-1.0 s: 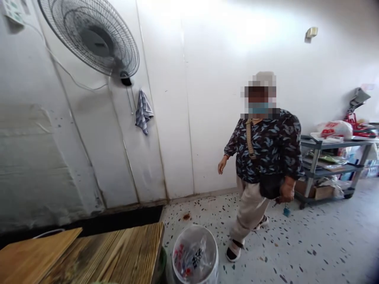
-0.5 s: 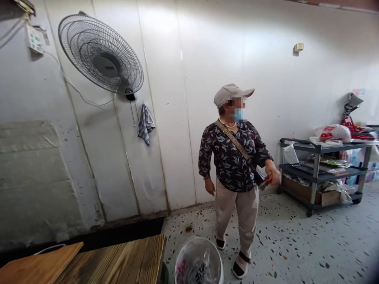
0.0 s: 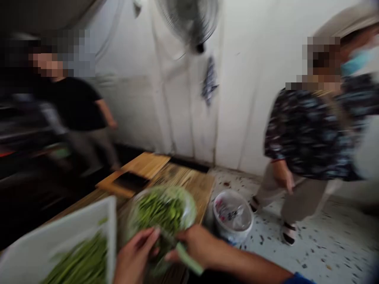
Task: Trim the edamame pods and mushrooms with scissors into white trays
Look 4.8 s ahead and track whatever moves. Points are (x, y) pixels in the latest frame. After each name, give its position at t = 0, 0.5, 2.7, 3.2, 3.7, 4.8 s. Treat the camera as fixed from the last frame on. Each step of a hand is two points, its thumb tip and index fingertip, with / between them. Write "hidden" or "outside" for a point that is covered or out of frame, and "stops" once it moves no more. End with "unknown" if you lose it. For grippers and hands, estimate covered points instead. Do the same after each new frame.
green-handled scissors: (179, 251) (165, 242) hidden hidden (187, 229) (190, 231)
left hand: (167, 209)/(161, 214) (134, 224)/(131, 229) unknown
right hand: (168, 262)/(174, 255) (151, 248)/(165, 260) (250, 70)/(240, 89) unknown

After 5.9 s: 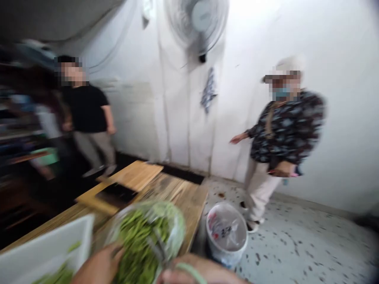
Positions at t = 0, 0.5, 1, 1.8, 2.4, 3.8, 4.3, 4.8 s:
green-handled scissors: (169, 263) (159, 269) (150, 273) (152, 268) hidden hidden hidden (155, 251)

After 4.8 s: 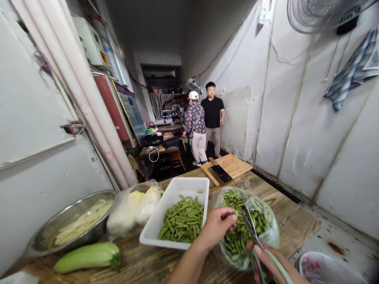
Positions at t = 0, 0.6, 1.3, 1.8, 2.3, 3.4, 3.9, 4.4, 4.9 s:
green-handled scissors: (258, 243) (260, 247) (265, 262) (267, 256) (262, 255) (268, 254) (260, 250) (253, 247) (260, 253)
green edamame pod: (235, 213) (232, 218) (238, 229) (238, 220) (239, 224) hidden hidden hidden hidden
green edamame pod: hidden hidden hidden hidden hidden (230, 209) (225, 225) stops
left hand: (238, 217)/(240, 217) (236, 219)/(238, 218) (245, 230)/(244, 235) (242, 213)/(231, 215) (241, 219)/(232, 222) (239, 212)/(233, 213) (239, 219)/(234, 222) (242, 224)/(240, 228) (241, 224)/(241, 227)
right hand: (254, 245)/(247, 259) (248, 251)/(254, 256) (250, 254)/(262, 276) (261, 253)/(254, 267) (254, 248)/(249, 263) (259, 248)/(256, 264) unknown

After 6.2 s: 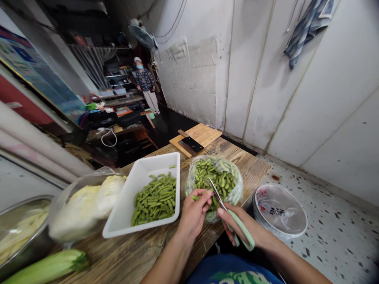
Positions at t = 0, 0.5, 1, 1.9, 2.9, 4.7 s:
green-handled scissors: (227, 211) (233, 214) (237, 206) (228, 207) (232, 209) hidden
green edamame pod: (196, 197) (170, 191) hidden hidden hidden hidden
left hand: (214, 191)/(210, 193) (178, 193)/(177, 190) (213, 178)/(217, 178) (211, 185)/(204, 191) (209, 186)/(210, 191) (202, 178)/(206, 177)
right hand: (216, 209)/(222, 221) (226, 213)/(225, 225) (231, 206)/(232, 219) (219, 207)/(225, 220) (222, 211)/(227, 221) unknown

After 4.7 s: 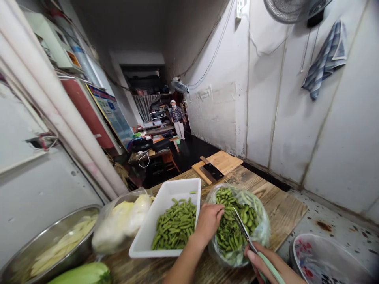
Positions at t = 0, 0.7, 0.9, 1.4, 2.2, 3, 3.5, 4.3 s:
green-handled scissors: hidden (250, 252) (248, 251) (250, 251) (254, 251) (251, 256) (251, 257) (265, 248)
green edamame pod: hidden (220, 221) (222, 226) (229, 225) (224, 227) (229, 237) (223, 233) hidden
left hand: (221, 208)/(225, 208) (232, 219)/(226, 220) (231, 219)/(227, 222) (234, 223)/(230, 222) (228, 221)/(232, 226) (233, 227)/(234, 239) (221, 225)/(223, 232) (234, 211)/(236, 217)

